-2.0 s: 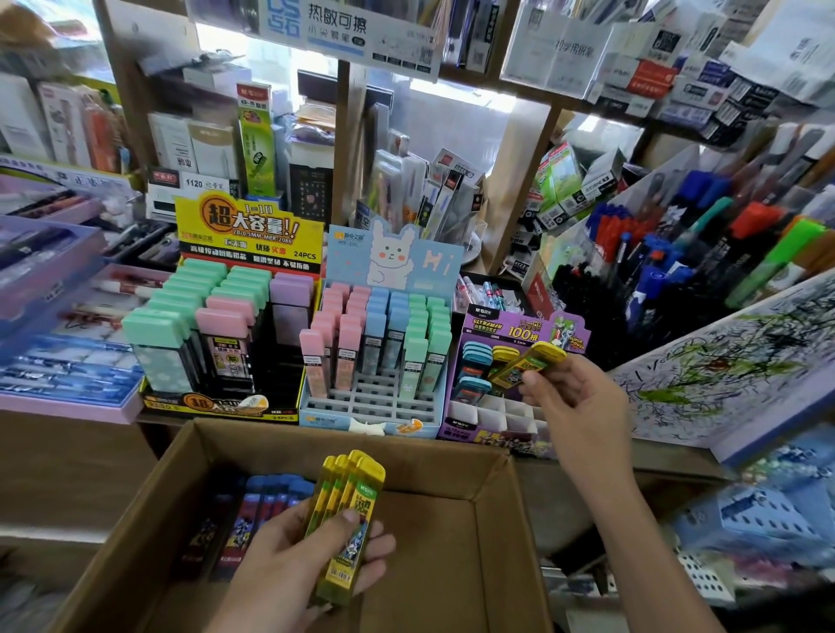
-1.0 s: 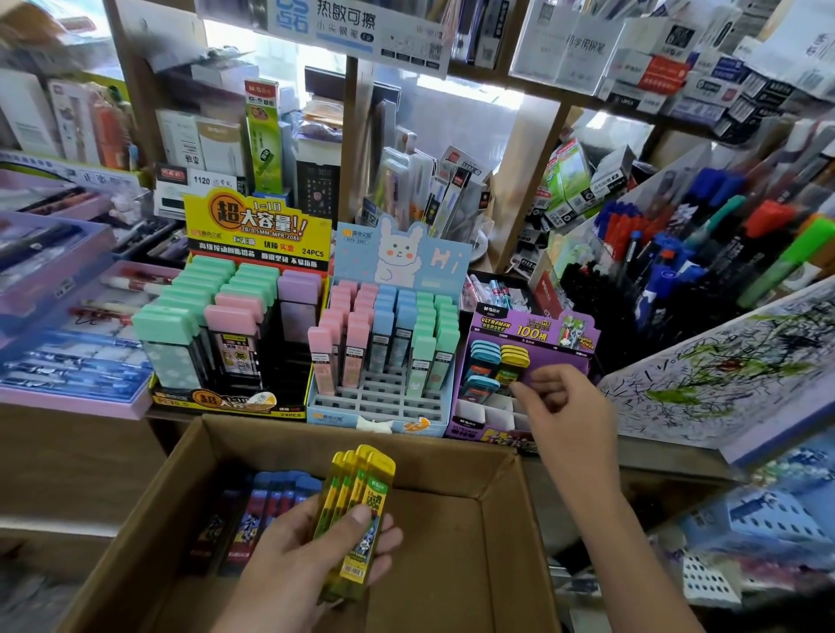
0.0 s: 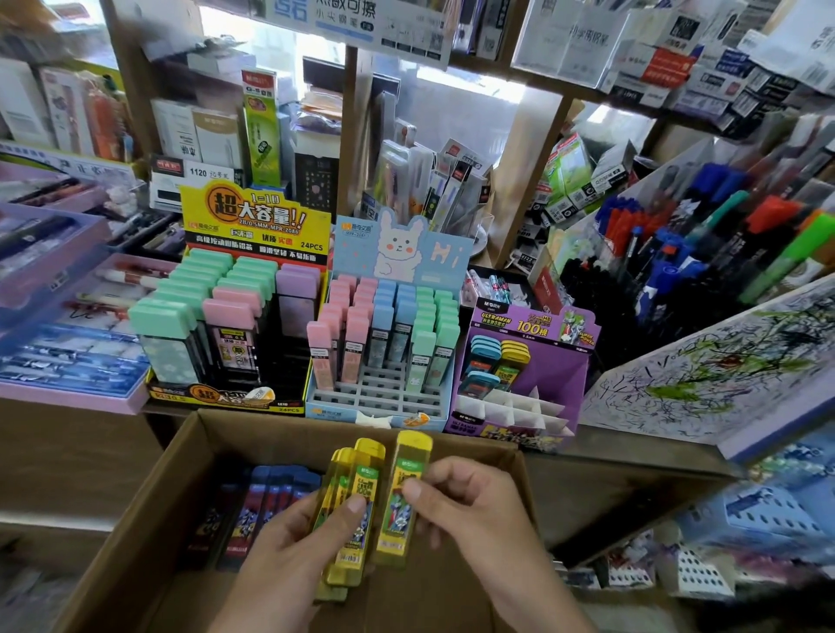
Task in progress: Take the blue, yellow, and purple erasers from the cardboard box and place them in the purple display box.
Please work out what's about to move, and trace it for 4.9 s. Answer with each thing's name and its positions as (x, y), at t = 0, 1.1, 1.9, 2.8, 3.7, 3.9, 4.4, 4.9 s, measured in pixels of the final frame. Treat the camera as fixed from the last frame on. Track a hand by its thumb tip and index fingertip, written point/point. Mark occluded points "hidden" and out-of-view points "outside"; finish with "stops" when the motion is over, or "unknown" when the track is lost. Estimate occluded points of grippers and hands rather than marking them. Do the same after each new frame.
yellow eraser case: (402, 499) (511, 372) (512, 395) (512, 395) hidden hidden hidden hidden
yellow eraser case: (356, 512) (357, 512) (358, 512) (408, 493) (523, 368) (523, 367) (512, 373) (512, 387)
yellow eraser case: (339, 493) (341, 491) (341, 493) (342, 524) (337, 526) (337, 527) (338, 528) (349, 532)
left hand: (367, 507)/(375, 495) (368, 513)/(371, 500) (368, 514)/(371, 500) (360, 495)/(373, 514) (353, 496)/(373, 501) (355, 497)/(373, 501) (356, 498)/(377, 507) (359, 507)/(372, 499)
right hand: (400, 486)/(405, 494) (516, 373)/(513, 390) (488, 411)/(492, 423) (410, 487)/(414, 498) (526, 377)/(522, 379) (529, 372)/(526, 382) (509, 385)/(517, 408) (498, 409)/(500, 417)

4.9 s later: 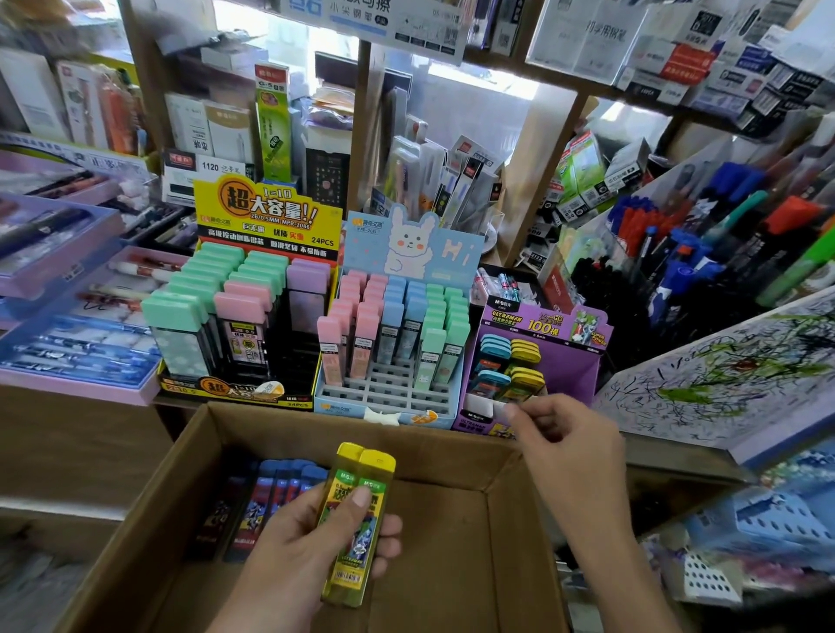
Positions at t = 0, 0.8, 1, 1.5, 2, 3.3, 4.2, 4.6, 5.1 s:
yellow eraser case: (357, 529) (390, 512) (445, 472) (542, 387) (529, 372) (524, 384) hidden hidden hidden
yellow eraser case: (335, 496) (339, 517) (340, 517) (342, 521) (338, 520) (367, 531) (539, 382) (519, 392) (517, 397)
left hand: (367, 504)/(380, 496) (360, 484)/(377, 495) (357, 485)/(378, 512) (359, 487)/(381, 507) (358, 485)/(378, 500) (378, 505)/(397, 517) (257, 608)/(247, 604) (258, 604)/(246, 595) (265, 578)/(249, 572)
right hand: (508, 408)/(510, 416) (397, 500)/(401, 507) (454, 473)/(452, 477) (552, 393)/(550, 388) (533, 377)/(540, 374) (384, 501)/(382, 502) (565, 380)/(563, 373) (532, 398)/(532, 388) (532, 393)/(532, 401)

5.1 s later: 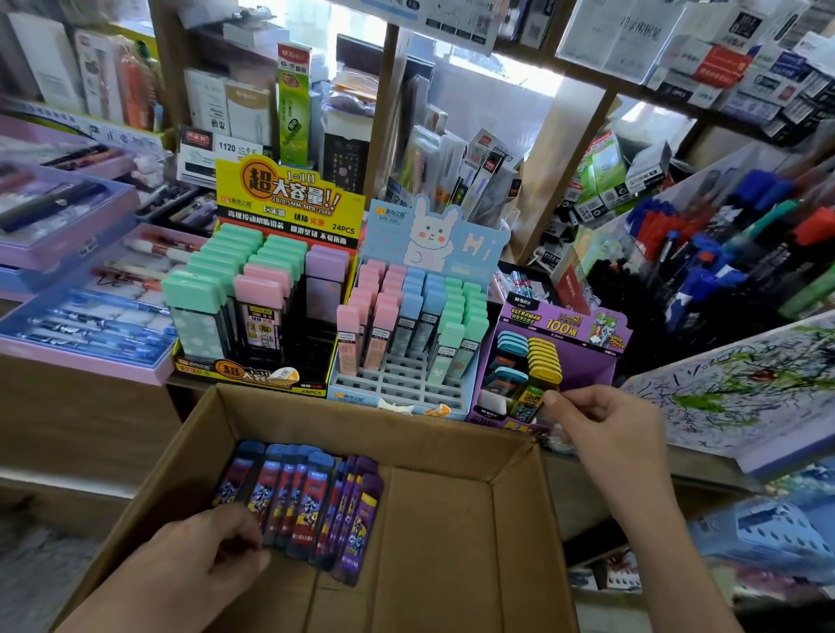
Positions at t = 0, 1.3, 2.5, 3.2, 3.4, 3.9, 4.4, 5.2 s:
purple eraser case: (357, 529) (351, 533) (368, 503) (497, 474) (577, 435) (590, 365) (574, 379) (573, 379)
purple eraser case: (348, 510) (343, 525) (360, 495) (402, 482) (415, 482) (411, 484) (417, 486) (432, 487)
purple eraser case: (337, 510) hidden hidden (388, 466) (400, 465) (398, 466) (402, 469) (409, 469)
blue and red eraser case: (326, 509) hidden hidden (369, 482) (383, 478) stops
left hand: (275, 562)/(259, 555) (325, 535)/(343, 513) (374, 494)/(361, 486) (398, 503)/(398, 476) (415, 510)/(412, 477) (412, 511)/(410, 484) (418, 521)/(412, 483) (426, 522)/(424, 478)
right hand: (547, 393)/(548, 400) (372, 525)/(357, 513) (368, 505)/(377, 472) (506, 458)/(513, 441) (602, 427)/(602, 408) (601, 366)/(600, 351) (580, 363)/(571, 385) (510, 425)/(505, 432)

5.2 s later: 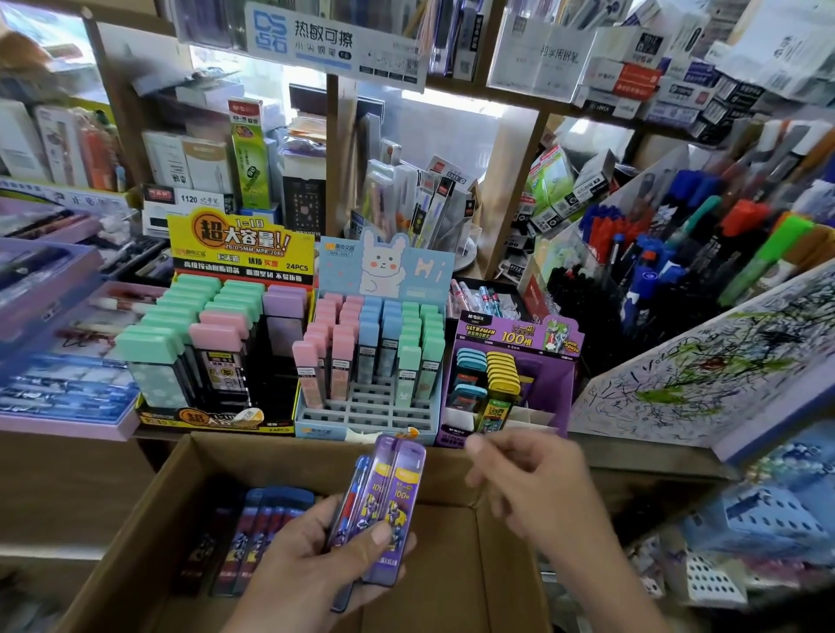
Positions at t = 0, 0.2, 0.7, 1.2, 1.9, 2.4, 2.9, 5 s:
purple eraser case: (395, 513) (402, 518) (526, 432) (551, 370) (530, 390) (527, 382) (527, 382) hidden
purple eraser case: (373, 497) (379, 502) (378, 519) (376, 520) (379, 520) (384, 518) (421, 501) (532, 392)
left hand: (391, 549)/(392, 504) (396, 548)/(399, 505) (378, 535)/(383, 509) (378, 540)/(388, 521) (380, 540)/(392, 519) (385, 542)/(392, 512) (377, 519)/(387, 521) (384, 537)/(381, 581)
right hand: (468, 441)/(464, 449) (410, 491)/(411, 493) (537, 431)/(531, 422) (563, 369)/(567, 364) (530, 385)/(528, 398) (480, 445)/(476, 449) (431, 489)/(430, 497) (531, 386)/(533, 388)

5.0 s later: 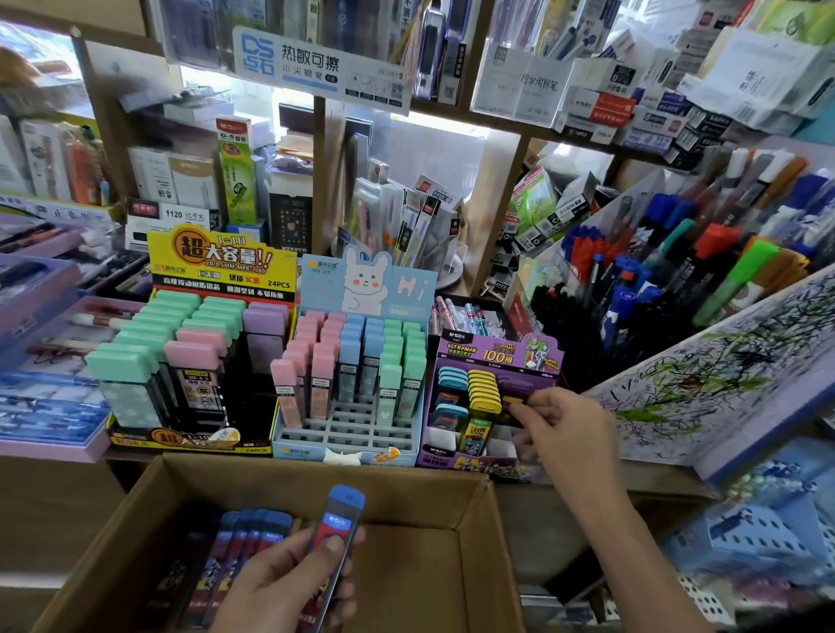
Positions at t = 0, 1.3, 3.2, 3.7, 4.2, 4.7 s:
blue and red eraser case: (329, 555) (462, 407) (533, 405) stops
blue and red eraser case: (269, 536) (269, 536) (269, 536) (269, 536) (259, 574) (281, 575)
blue and red eraser case: hidden (247, 567) (247, 567) (247, 567) (242, 574) (265, 574)
bunch of blue and red eraser cases: (218, 568) (218, 568) (218, 568) (218, 568) (220, 563) (244, 570)
left hand: (359, 563)/(352, 612) (488, 389)/(484, 392) (530, 361)/(541, 363) (248, 519)/(257, 497) (225, 574)/(232, 544) (232, 569)/(254, 555)
right hand: (513, 405)/(514, 407) (389, 593)/(402, 563) (366, 568)/(370, 540) (334, 587)/(340, 563) (276, 578)/(284, 561) (279, 565)/(289, 557)

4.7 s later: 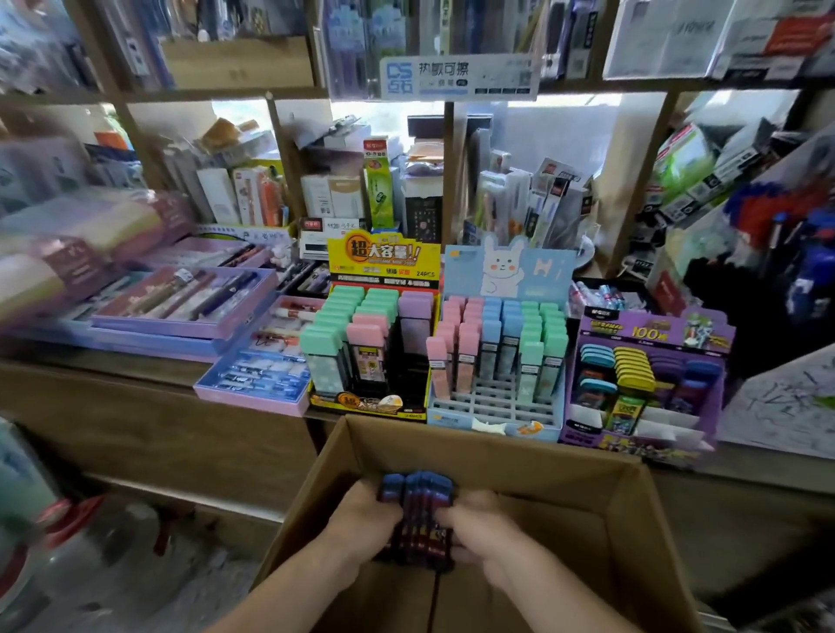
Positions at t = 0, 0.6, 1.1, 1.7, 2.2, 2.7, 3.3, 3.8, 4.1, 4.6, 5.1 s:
blue and red eraser case: (440, 522) (458, 518) (505, 512) (586, 502) (580, 500) (647, 455) (719, 371) (696, 383) (695, 382) (688, 375) (688, 375)
blue and red eraser case: (425, 521) hidden hidden (559, 498) (557, 494) (536, 489) (536, 490) (541, 487) (543, 490) (549, 485) (558, 497)
bunch of blue and red eraser cases: (406, 517) (444, 515) (484, 507) (547, 493) (537, 490) (512, 473) (513, 472) (516, 470) (516, 472) (516, 468) (522, 471)
left hand: (402, 510)/(417, 502) (447, 513)/(452, 504) unknown
right hand: (436, 516)/(443, 511) (455, 511)/(444, 505) unknown

